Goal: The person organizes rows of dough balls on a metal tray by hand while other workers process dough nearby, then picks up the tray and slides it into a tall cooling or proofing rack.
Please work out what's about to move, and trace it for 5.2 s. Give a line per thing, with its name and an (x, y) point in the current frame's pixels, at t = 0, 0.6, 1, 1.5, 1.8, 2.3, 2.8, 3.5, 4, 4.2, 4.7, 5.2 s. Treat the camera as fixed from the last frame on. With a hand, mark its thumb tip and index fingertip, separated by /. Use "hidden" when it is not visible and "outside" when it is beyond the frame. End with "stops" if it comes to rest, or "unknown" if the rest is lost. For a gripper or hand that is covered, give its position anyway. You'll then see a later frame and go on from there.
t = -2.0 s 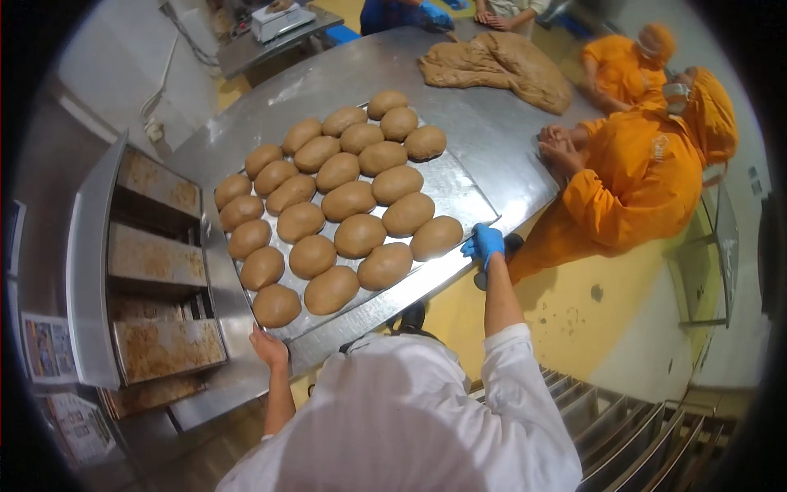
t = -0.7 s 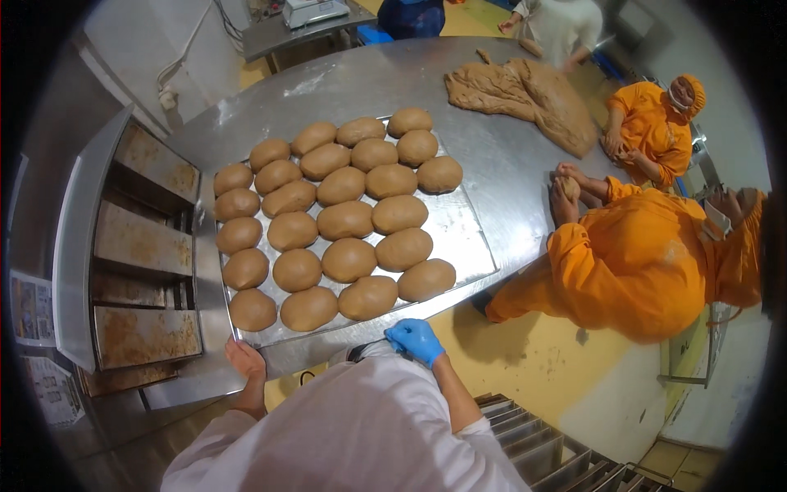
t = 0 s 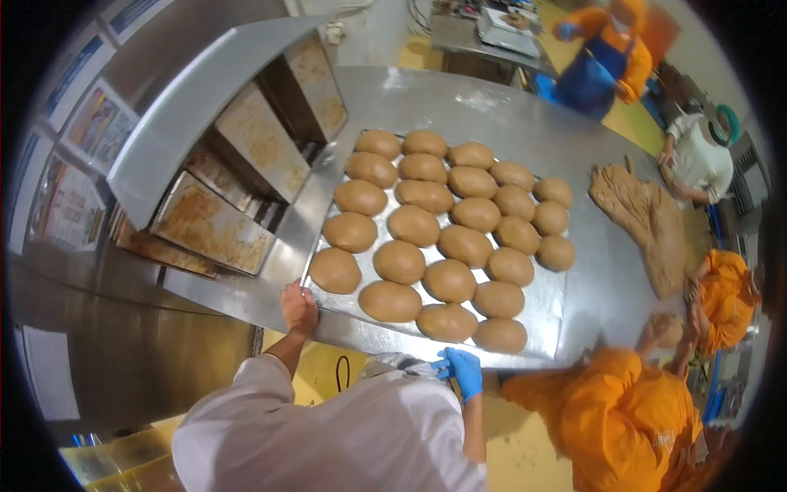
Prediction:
metal tray of dough balls: (443, 240) (449, 244) (450, 248) (451, 247) (450, 248) (452, 249) (449, 252) (440, 258) (443, 249) (446, 246) stops
oval brown dough ball: hidden hidden hidden hidden (582, 251) (582, 251) (578, 247) (579, 287) (547, 283) stops
left hand: (305, 290)/(301, 280) (305, 288)/(299, 278) (305, 286)/(299, 277) (304, 285)/(299, 276) (303, 285)/(297, 277) (302, 284)/(296, 276) (297, 291)/(289, 284) (293, 294)/(283, 287) (294, 288)/(284, 280) (296, 287)/(287, 278) stops
right hand: (450, 349)/(441, 355) (457, 345)/(440, 355) (452, 346)/(440, 352) (448, 350)/(440, 347) (451, 348)/(439, 349) (453, 353)/(445, 343) (568, 242)/(587, 229) (598, 283)/(598, 283) (560, 274)/(564, 286) (588, 287)/(604, 303) (538, 285)/(549, 277) (534, 283)/(537, 279)

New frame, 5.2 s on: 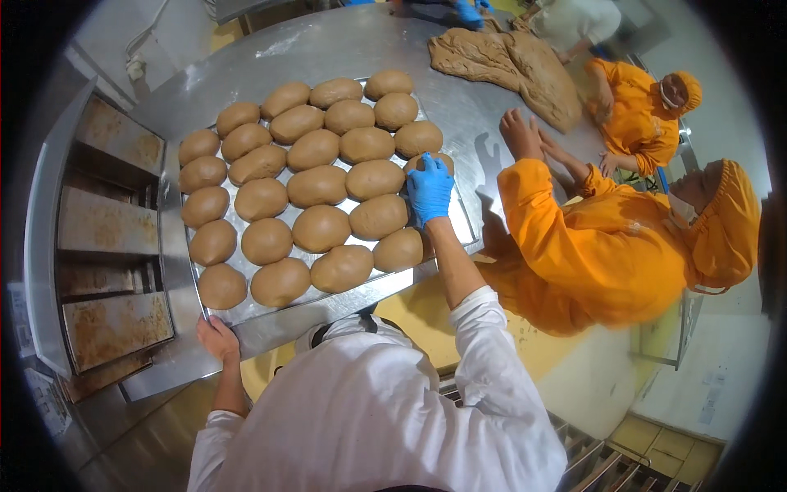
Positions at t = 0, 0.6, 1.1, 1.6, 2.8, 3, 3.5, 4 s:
oval brown dough ball: hidden (487, 106) (487, 106) (487, 106) (495, 199) (448, 204) (444, 208) (478, 218)
right hand: (412, 181)/(413, 175) (431, 301)/(432, 299) (397, 299)/(401, 280) (452, 132)/(471, 122) (500, 193)/(531, 195) (429, 202)/(459, 195) (431, 193)/(472, 199) (494, 215)/(490, 208)

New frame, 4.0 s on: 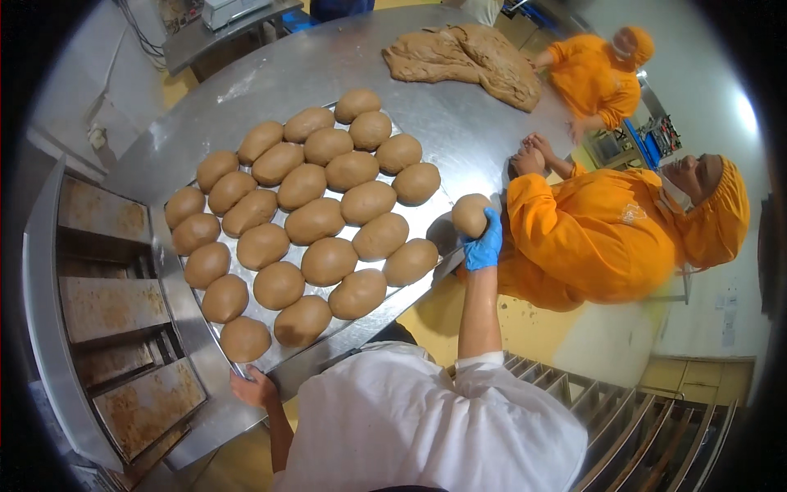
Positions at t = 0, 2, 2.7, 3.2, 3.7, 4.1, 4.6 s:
metal tray of dough balls: (312, 219) (314, 216) (422, 277) (339, 246) (329, 231) (327, 232) (318, 240)
oval brown dough ball: (472, 215) (446, 231) stops
oval brown dough ball: hidden (451, 236) (470, 263) stops
left hand: (247, 367)/(231, 368) (243, 362)/(228, 364) (395, 341)/(391, 314) (277, 353)/(256, 334) (251, 370)/(226, 361) (249, 375)/(226, 367) (235, 378)/(229, 375)
right hand: (488, 209)/(481, 202) (463, 226)/(473, 219) (411, 387)/(401, 392) outside outside (419, 374)/(406, 380) (446, 281)/(441, 292)

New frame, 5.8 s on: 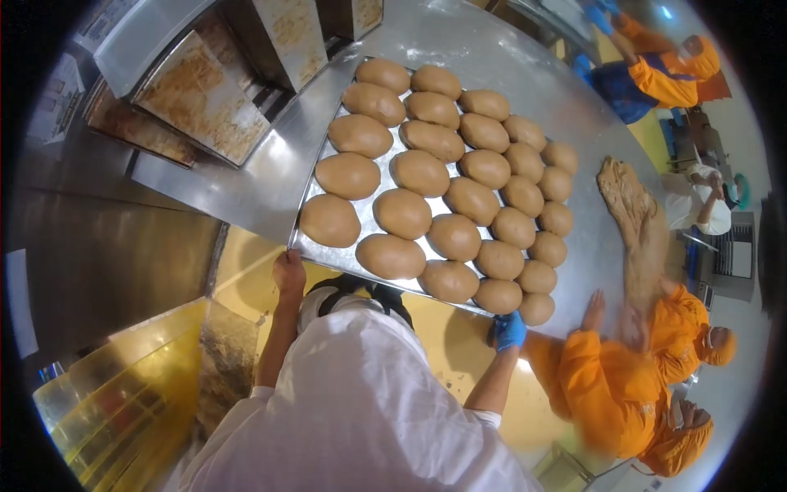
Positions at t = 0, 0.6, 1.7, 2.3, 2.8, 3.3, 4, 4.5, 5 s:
left hand: (293, 250)/(295, 260) (313, 260)/(319, 257) (308, 260)/(309, 259) (315, 255)/(318, 252) (306, 256)/(311, 254) (320, 251)/(316, 246) (318, 258)/(322, 262) (319, 251)/(319, 269) (319, 241)/(326, 256)
right hand: (511, 307)/(508, 308) (503, 318)/(501, 308) (494, 318)/(496, 308) (542, 333)/(537, 311) (540, 329)/(537, 309) (477, 299)/(464, 283) (541, 321)/(536, 308) (533, 317)/(528, 306) (561, 290)/(542, 278)

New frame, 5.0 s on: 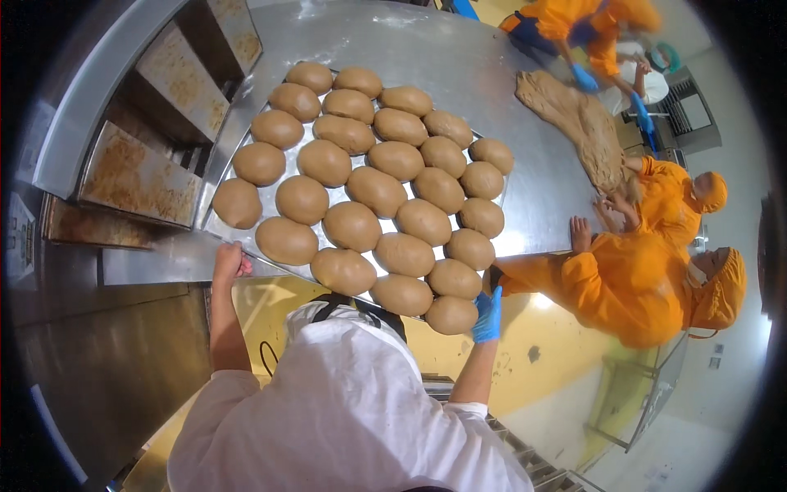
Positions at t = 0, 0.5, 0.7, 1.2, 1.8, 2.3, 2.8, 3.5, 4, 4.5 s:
empty metal tray: (92, 74) (79, 88) (98, 58) hidden outside (481, 29) (460, 39) (431, 50) (424, 59) (436, 59)
oval brown dough ball: (470, 248) (465, 248) (465, 249) (460, 248) (455, 249) (452, 253) (452, 254) (452, 257) stops
oval brown dough ball: (455, 279) (451, 278) (451, 279) (443, 280) (438, 281) (435, 284) (435, 286) (436, 288) stops
oval brown dough ball: (453, 315) (449, 312) (448, 313) (438, 314) (435, 316) (433, 318) (433, 321) (434, 323) stops
left hand: (239, 238)/(245, 255) (86, 149)/(65, 145) (94, 131)/(83, 133) unknown
right hand: (498, 287)/(475, 278) (490, 286)/(464, 281) (487, 287)/(464, 279) (473, 290)/(457, 282) (470, 289)/(454, 283) (468, 293)/(452, 287) (469, 294)/(454, 288) (469, 296)/(454, 291) (468, 300)/(454, 295) (467, 302)/(455, 298)

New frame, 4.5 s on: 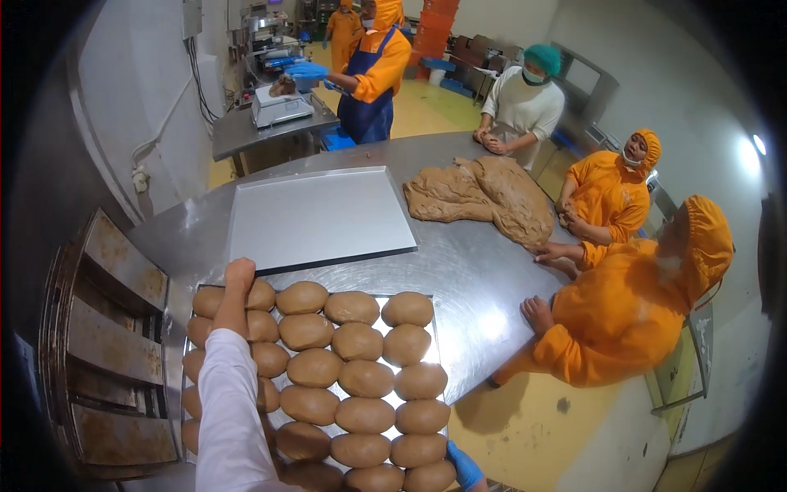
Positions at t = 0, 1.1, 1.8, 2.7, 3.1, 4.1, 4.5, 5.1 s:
metal tray of dough balls: (320, 391) (322, 386) (306, 401) (308, 394) (302, 405) (297, 408) (303, 397) (341, 391)
empty metal tray: (320, 219) (321, 240) stops
oval brown dough ball: (422, 416) (423, 414) (422, 413) (420, 421) (410, 425) (402, 458) (407, 439) (451, 421)
oval brown dough ball: (418, 450) (419, 446) (420, 443) (423, 445) (419, 448) (409, 475) (415, 458) (455, 440)
oval brown dough ball: (430, 477) (428, 475) (432, 470) (438, 470) (436, 468) outside (431, 482) (463, 462)
left hand: (246, 268)/(247, 269) (305, 325)/(300, 308) (196, 464)/(199, 462) (221, 463)/(224, 460) (213, 481)/(227, 473) (213, 490)/(216, 475) (218, 485)/(224, 468) (225, 461)/(234, 459)
right hand: (449, 446)/(438, 444) (461, 437)/(437, 444) (457, 462)/(432, 456) (469, 444)/(457, 432) (444, 455)/(430, 439) unknown

